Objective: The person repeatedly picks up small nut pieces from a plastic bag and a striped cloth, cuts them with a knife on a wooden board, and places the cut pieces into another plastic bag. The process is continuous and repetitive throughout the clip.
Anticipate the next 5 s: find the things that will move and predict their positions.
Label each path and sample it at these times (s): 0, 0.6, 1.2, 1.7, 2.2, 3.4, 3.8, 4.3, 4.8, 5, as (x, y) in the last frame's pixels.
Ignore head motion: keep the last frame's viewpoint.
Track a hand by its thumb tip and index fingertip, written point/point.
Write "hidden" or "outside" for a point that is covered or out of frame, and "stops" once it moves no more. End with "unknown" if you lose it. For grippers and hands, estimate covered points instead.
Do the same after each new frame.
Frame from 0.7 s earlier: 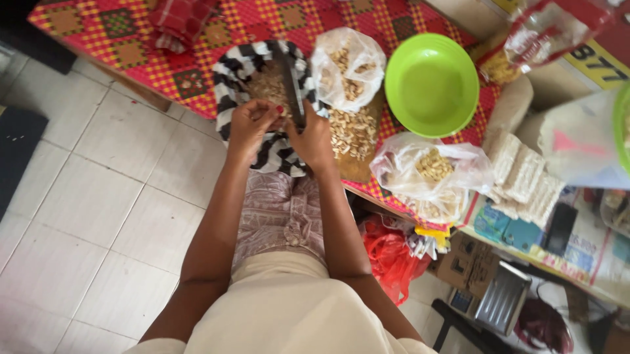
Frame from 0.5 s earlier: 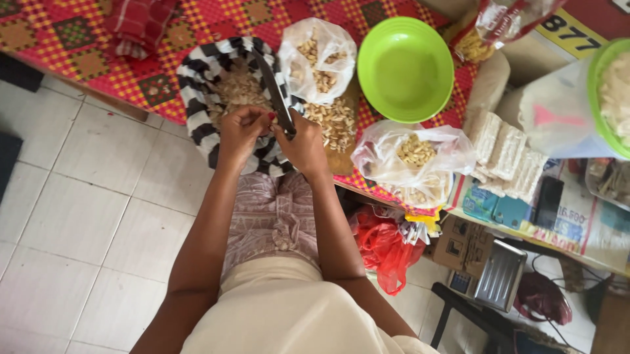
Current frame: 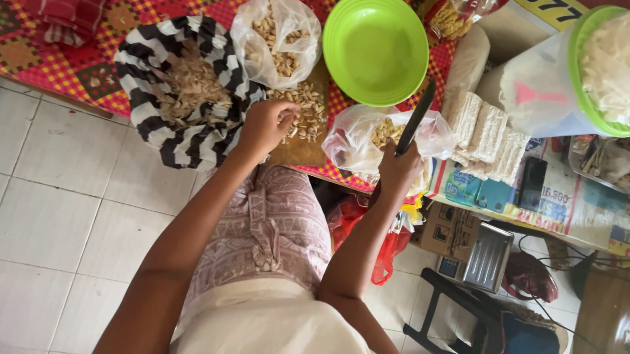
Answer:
large dark-bladed knife: (406, 141) (350, 125) (356, 119) (337, 119) (244, 93) (232, 81) (233, 80) (242, 75) (226, 78) (223, 79)
small pale nut piece: hidden hidden hidden (280, 98) (233, 89) (219, 86) (217, 82) (201, 77) (206, 79) (210, 79)
left hand: (295, 117)/(298, 106) (256, 118)/(273, 110) (266, 103)/(269, 99) (280, 103)/(281, 98) (226, 91)/(230, 81) (216, 89)/(216, 82) (209, 85)/(210, 75) (199, 80)/(197, 69) (194, 82)/(194, 68) (205, 84)/(202, 72)
right hand: (389, 140)/(394, 140) (338, 132)/(341, 119) (342, 127)/(344, 111) (325, 127)/(327, 113) (244, 106)/(243, 88) (228, 93)/(227, 74) (226, 87)/(223, 70) (234, 82)/(235, 67) (227, 88)/(219, 69) (223, 93)/(223, 71)

